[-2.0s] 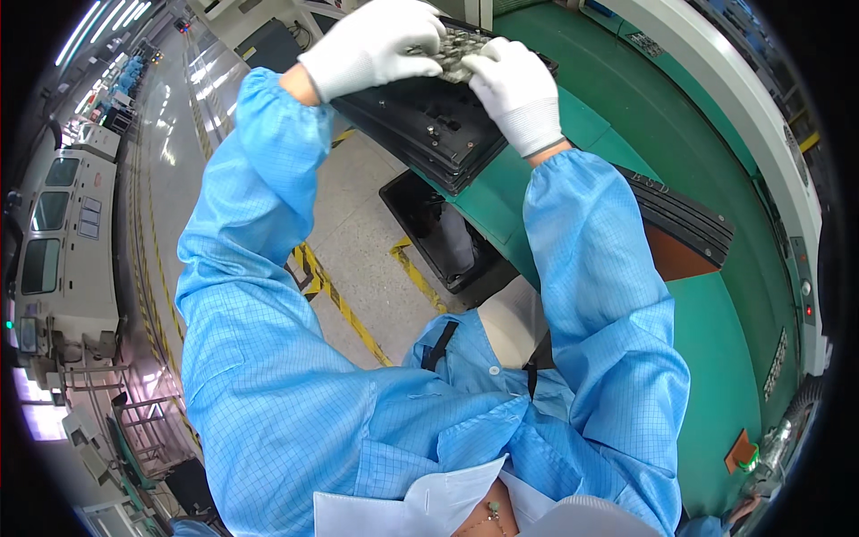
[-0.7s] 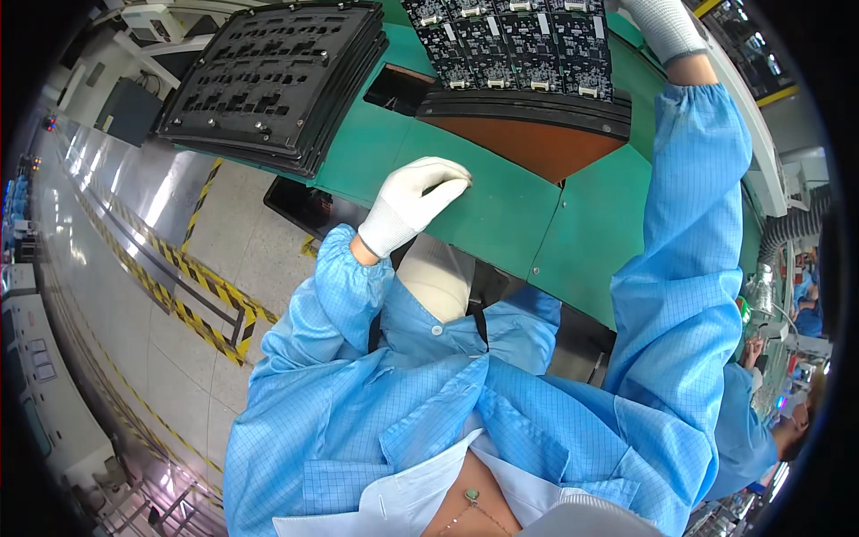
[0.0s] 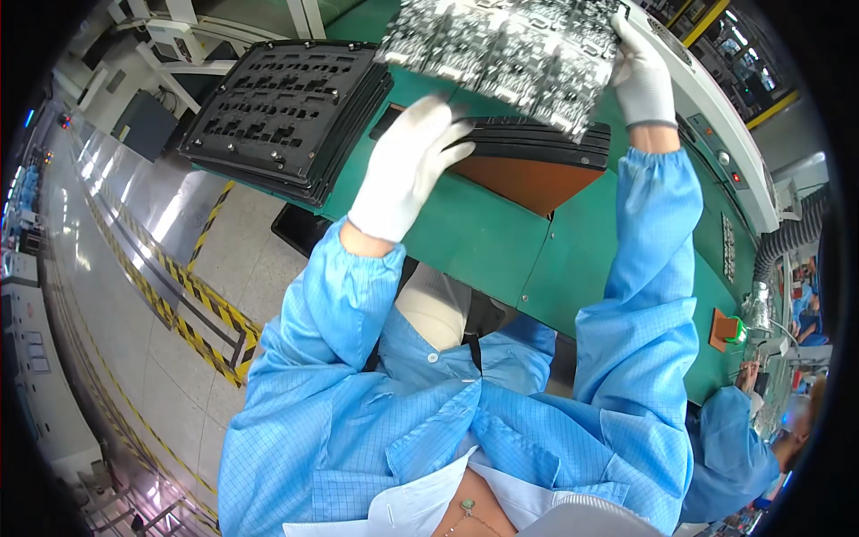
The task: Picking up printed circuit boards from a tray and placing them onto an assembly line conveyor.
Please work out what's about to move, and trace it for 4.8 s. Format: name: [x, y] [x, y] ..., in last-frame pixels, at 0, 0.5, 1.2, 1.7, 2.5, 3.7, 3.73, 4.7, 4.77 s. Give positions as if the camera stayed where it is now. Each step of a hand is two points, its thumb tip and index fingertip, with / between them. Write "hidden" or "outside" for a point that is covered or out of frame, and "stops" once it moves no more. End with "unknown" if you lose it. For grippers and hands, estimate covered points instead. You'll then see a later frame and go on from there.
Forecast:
black printed circuit board: [513, 24] [478, 42] [476, 95] [478, 99] [563, 201] [643, 250] [644, 251] [660, 287] [658, 279]
black printed circuit board: [483, 74] [359, 49] [455, 43] [466, 47] [478, 176] [616, 235] [617, 235] [605, 235] [601, 232]
left hand: [427, 115]/[450, 103] [383, 73]/[391, 30] [466, 48]/[429, 30] [446, 66]/[426, 54] [503, 205]/[497, 190] [655, 247]/[653, 233] [657, 248]/[656, 233] [616, 202]/[621, 200] [611, 201]/[616, 197]
right hand: [617, 20]/[605, 8] [632, 111]/[618, 103] [600, 167]/[588, 168] [597, 167]/[586, 169] [675, 205]/[682, 162] [694, 265]/[705, 248] [696, 265]/[706, 249] [699, 324]/[699, 315] [699, 312]/[698, 303]

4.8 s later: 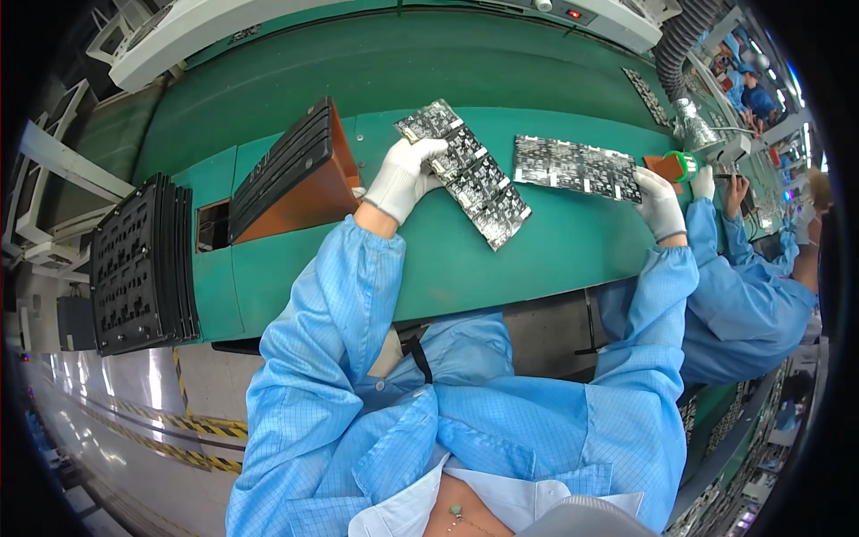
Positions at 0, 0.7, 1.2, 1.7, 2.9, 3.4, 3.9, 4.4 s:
black printed circuit board: [577, 168] [535, 63] stops
black printed circuit board: [464, 173] [472, 174] [443, 104] [451, 63] stops
left hand: [441, 143]/[448, 133] [439, 153]/[449, 133] [411, 126]/[430, 129] [416, 138]/[439, 134] [406, 137]/[419, 133] unknown
right hand: [634, 181]/[627, 172] [557, 138]/[546, 141] [507, 111]/[498, 116] [444, 127]/[437, 123] [410, 146]/[410, 139] [403, 147]/[404, 141] [397, 148]/[399, 140] [386, 149]/[390, 140]

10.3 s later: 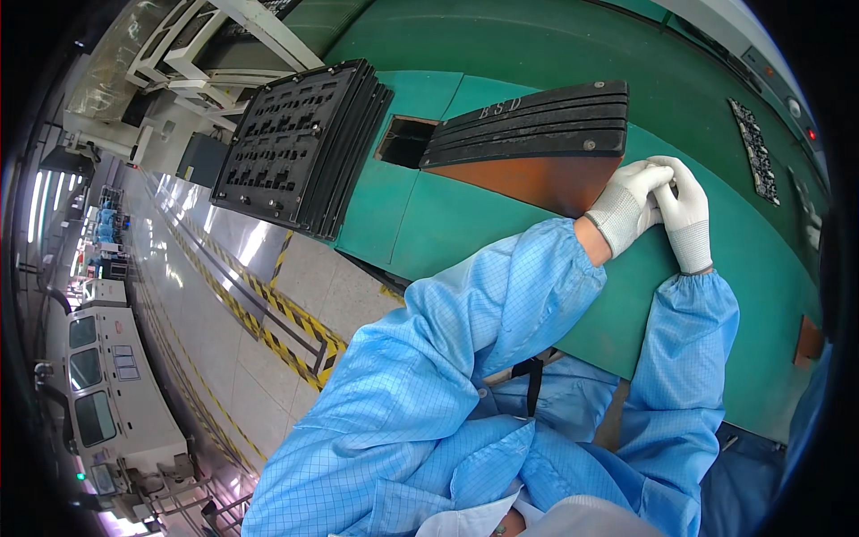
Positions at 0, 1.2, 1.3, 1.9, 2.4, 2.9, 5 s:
left hand: [662, 169]/[673, 170] [655, 157]/[670, 165] [650, 148]/[669, 164] [638, 140]/[670, 168] [682, 180]/[679, 162] [670, 167]/[671, 160] [642, 141]/[670, 161]
right hand: [659, 177]/[653, 162] [653, 170]/[653, 160] [652, 169]/[653, 158] [718, 153]/[671, 144] [732, 164]/[655, 132] [711, 159]/[642, 144] [657, 172]/[647, 159]

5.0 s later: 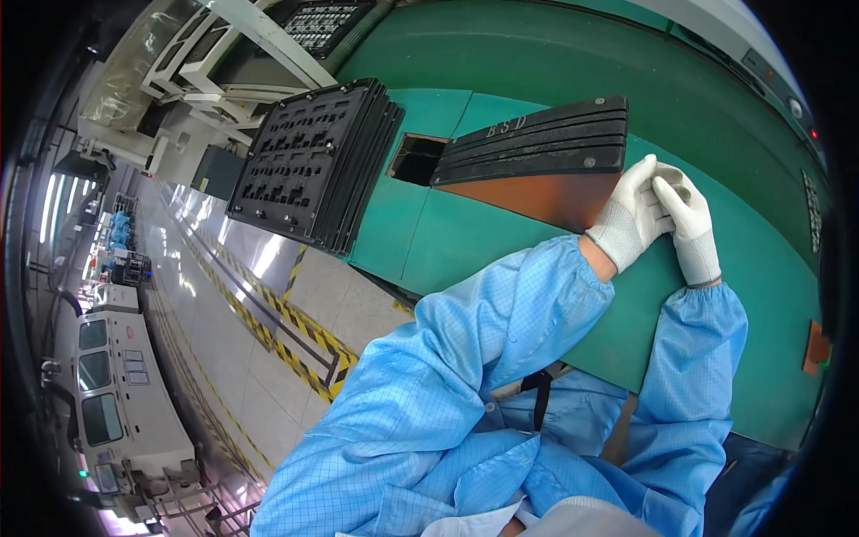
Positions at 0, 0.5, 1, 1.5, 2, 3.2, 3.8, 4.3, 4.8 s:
black carrier tray with circuit boards: [319, 23] [319, 23] [319, 23] [319, 23] [319, 23] [319, 23] [319, 23] [398, 3] [369, 1]
left hand: [644, 152]/[672, 171] [648, 157]/[673, 171] [647, 157]/[672, 171] [647, 157]/[672, 170] [648, 159]/[672, 170] [396, 19]/[430, 20] [383, 58]/[402, 57] [416, 69]/[417, 62] [372, 28]/[353, 27]
right hand: [660, 182]/[650, 170] [660, 181]/[650, 168] [659, 182]/[649, 169] [659, 182]/[650, 168] [659, 182]/[651, 168] [704, 162]/[664, 159] [680, 173]/[655, 173] [675, 181]/[656, 181] [641, 154]/[619, 153]

